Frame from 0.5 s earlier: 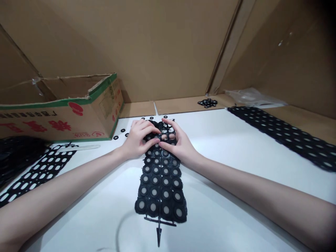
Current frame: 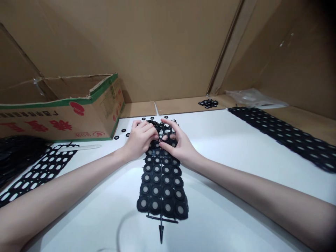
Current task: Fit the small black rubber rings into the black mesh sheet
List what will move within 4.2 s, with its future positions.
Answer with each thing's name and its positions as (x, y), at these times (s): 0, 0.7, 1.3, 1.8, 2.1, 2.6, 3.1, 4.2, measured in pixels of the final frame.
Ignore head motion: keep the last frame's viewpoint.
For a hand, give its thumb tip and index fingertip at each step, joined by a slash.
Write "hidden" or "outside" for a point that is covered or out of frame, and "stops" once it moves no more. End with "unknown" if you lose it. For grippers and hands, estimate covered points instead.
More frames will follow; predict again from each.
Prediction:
left hand: (155, 133)/(155, 139) (142, 119)/(142, 122) (154, 134)/(157, 134) (156, 133)/(151, 140) (159, 141)/(155, 135) (154, 132)/(153, 137) (157, 139)/(154, 137) (151, 127)/(148, 133)
right hand: (160, 143)/(161, 120) (158, 148)/(154, 127) (160, 143)/(159, 125) (160, 144)/(159, 126) (160, 142)/(161, 124) (159, 143)/(159, 126) (160, 142)/(161, 125) (160, 144)/(157, 128)

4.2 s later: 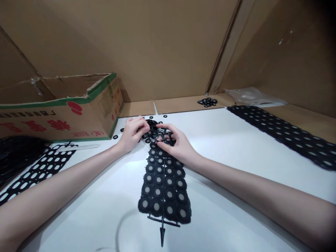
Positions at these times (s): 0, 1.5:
left hand: (149, 126)/(147, 133) (155, 137)/(155, 134)

